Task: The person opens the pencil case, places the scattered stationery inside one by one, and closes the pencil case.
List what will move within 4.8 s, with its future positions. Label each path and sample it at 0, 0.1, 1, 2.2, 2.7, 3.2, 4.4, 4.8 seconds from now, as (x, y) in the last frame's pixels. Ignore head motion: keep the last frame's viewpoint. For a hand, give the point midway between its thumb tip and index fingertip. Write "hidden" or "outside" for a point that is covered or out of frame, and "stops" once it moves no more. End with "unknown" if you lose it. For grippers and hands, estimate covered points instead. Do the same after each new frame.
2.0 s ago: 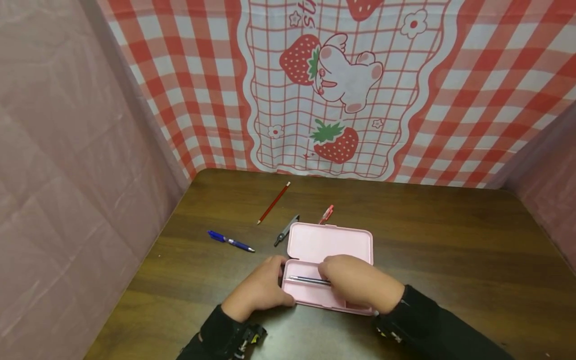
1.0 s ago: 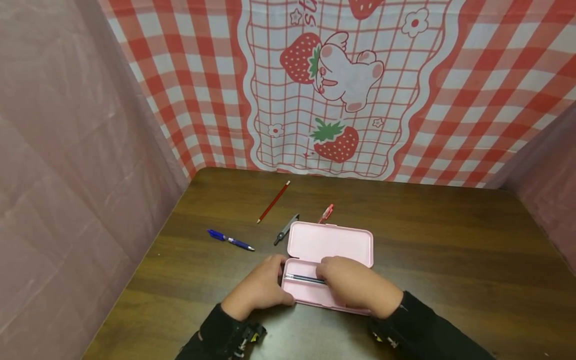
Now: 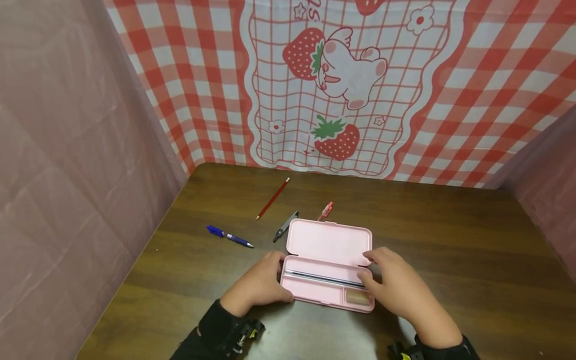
blue pen: (230, 237) (230, 237) (230, 237) (230, 237) (235, 240) (236, 240) (268, 222) (270, 217)
left hand: (296, 277) (296, 277) (296, 277) (246, 235) (236, 234) (234, 233) (265, 225) (269, 223)
right hand: (364, 266) (366, 269) (363, 285) stops

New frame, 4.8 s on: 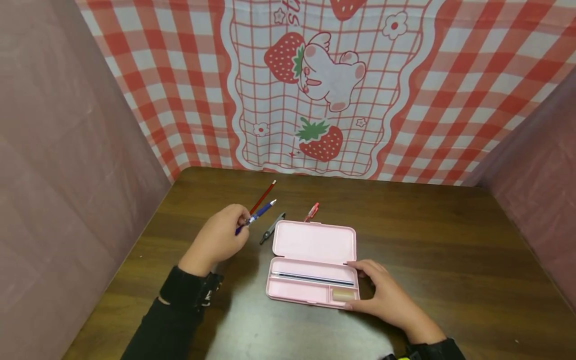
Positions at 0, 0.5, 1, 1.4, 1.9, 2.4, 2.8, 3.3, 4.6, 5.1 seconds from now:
blue pen: (253, 219) (290, 239) (311, 257) (320, 266) (319, 270) (319, 271) (318, 272) (316, 272) stops
left hand: (254, 225) (286, 241) (307, 254) (315, 264) (314, 268) (313, 269) (312, 267) (307, 265) (273, 207) (268, 198)

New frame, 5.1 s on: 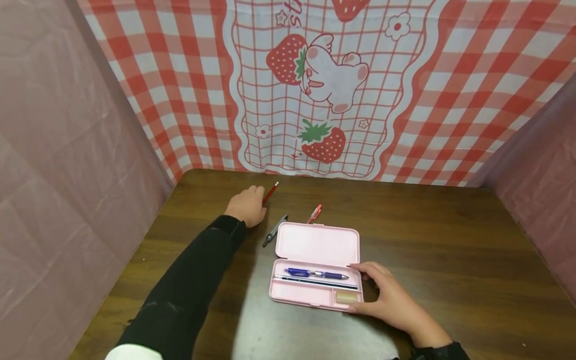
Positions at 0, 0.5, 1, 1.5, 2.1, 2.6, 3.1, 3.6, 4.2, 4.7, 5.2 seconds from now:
red pencil: (265, 200) (262, 203) (264, 203) (272, 201) (277, 215) (285, 214) (307, 236) (312, 265) (315, 271) (315, 274) (313, 279)
left hand: (271, 200) (264, 203) (262, 206) (270, 209) (271, 228) (276, 232) (295, 243) (306, 258) (307, 266) stops

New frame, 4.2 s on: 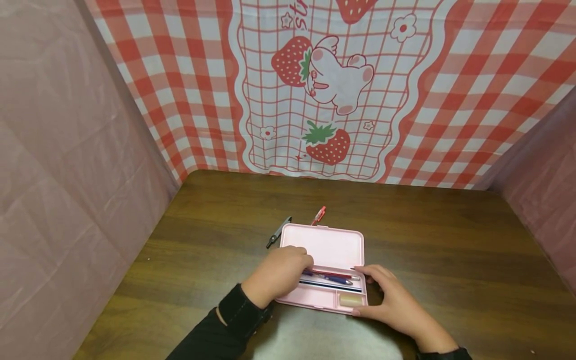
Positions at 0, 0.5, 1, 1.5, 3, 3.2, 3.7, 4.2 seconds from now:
left hand: (311, 267) (311, 273) (308, 270) (301, 271) (278, 233) (277, 233) (272, 231) (274, 229)

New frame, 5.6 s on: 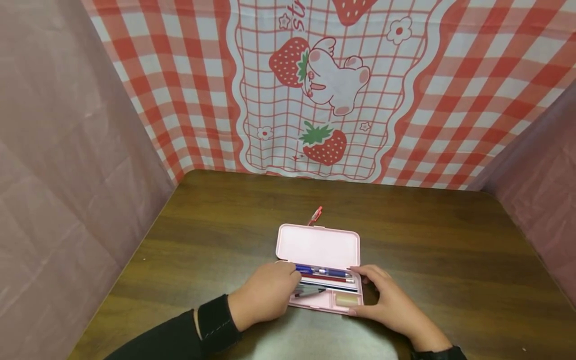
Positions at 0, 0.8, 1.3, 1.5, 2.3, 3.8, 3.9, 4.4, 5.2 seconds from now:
red pen: (314, 218) (314, 218) (314, 218) (314, 218) (314, 218) (315, 215) (314, 214) (319, 207) (335, 218)
left hand: (298, 286) (300, 290) (296, 289) (298, 289) (309, 223) (313, 221) (312, 220) (316, 207) (332, 221)

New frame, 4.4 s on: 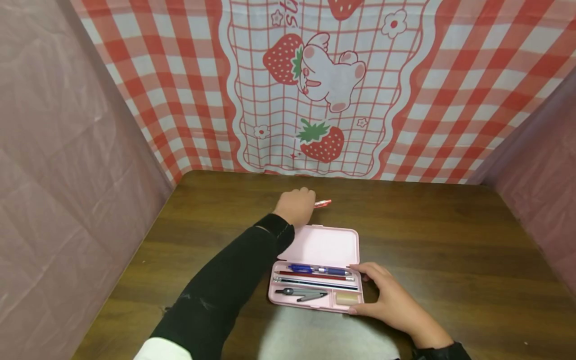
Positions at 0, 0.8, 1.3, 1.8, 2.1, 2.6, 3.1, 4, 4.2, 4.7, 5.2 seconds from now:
red pen: (318, 205) (333, 216) (332, 236) (333, 266) (328, 275) (325, 277) (321, 279) stops
left hand: (314, 205) (330, 219) (330, 238) (327, 263) (323, 270) (321, 274) (316, 274) (295, 228) (287, 218) (292, 221) (294, 226)

